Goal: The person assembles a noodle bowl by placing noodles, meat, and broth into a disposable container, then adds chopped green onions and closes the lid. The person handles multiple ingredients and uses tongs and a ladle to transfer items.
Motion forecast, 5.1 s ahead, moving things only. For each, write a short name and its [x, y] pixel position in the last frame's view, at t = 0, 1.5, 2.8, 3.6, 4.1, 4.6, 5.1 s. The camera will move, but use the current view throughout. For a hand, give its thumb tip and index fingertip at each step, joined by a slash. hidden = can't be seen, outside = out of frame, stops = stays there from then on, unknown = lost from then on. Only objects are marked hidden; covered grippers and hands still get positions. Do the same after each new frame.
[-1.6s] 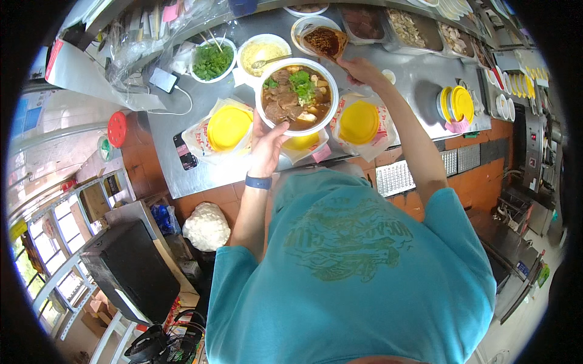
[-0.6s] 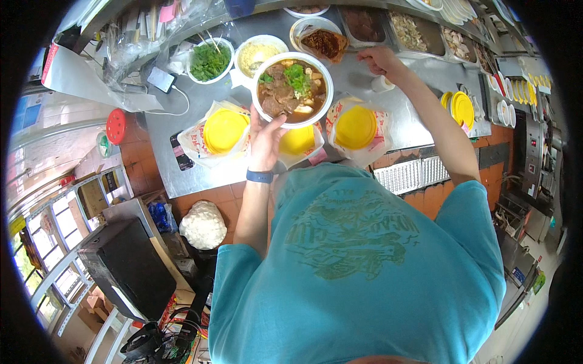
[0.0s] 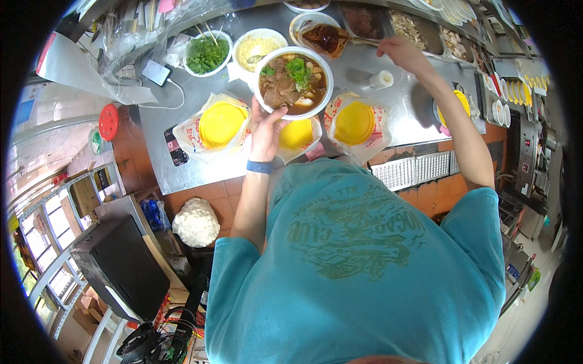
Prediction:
white bowl of noodle soup: [292, 83] [292, 67] [313, 97] [429, 135] [402, 120] [410, 118] [410, 118]
metal chili sauce ladle: [350, 39] [343, 65] [337, 56] stops
left hand: [284, 109]/[268, 87] [282, 93]/[268, 71] [289, 126]/[281, 92] [413, 134]/[408, 122] [390, 114]/[379, 110] [409, 140]/[405, 128] [396, 160]/[392, 145]
right hand: [380, 44]/[379, 52] [413, 97]/[403, 105] [381, 68]/[384, 65] [442, 146]/[440, 143] [412, 130]/[412, 130] [422, 78]/[422, 77] outside

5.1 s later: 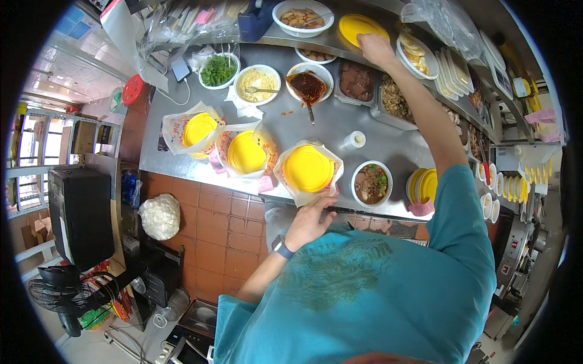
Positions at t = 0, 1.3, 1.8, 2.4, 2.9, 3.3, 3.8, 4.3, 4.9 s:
yellow plastic lid: [363, 32] [375, 185] [366, 182] [377, 182] [387, 177] [386, 173] [391, 164] stops
pink order ticket: hidden hidden [543, 123] [543, 123] [543, 123] [543, 123] [547, 122] [498, 150] [391, 195]
left hand: [334, 214]/[335, 199] [348, 171]/[347, 164] [347, 158]/[347, 157] [337, 176]/[336, 175] [351, 183]/[344, 168] [359, 186]/[350, 173] [357, 184]/[345, 174] [367, 182]/[351, 172] [357, 183]/[350, 174]
right hand: [365, 46]/[363, 43] [386, 190]/[386, 188] [369, 161]/[368, 160] [366, 195]/[370, 193] [365, 192]/[372, 190] [493, 183]/[486, 185] [546, 112]/[543, 105] unknown

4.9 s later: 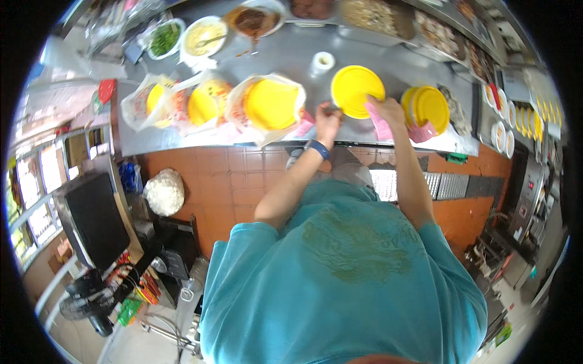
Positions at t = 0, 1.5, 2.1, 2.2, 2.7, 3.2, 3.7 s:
pink order ticket: [379, 120] [265, 109] stops
left hand: [340, 112]/[331, 104] [200, 127]/[198, 130] unknown
right hand: [367, 98]/[378, 106] [376, 125]/[381, 129] [161, 63]/[160, 46] [153, 62]/[153, 43] unknown

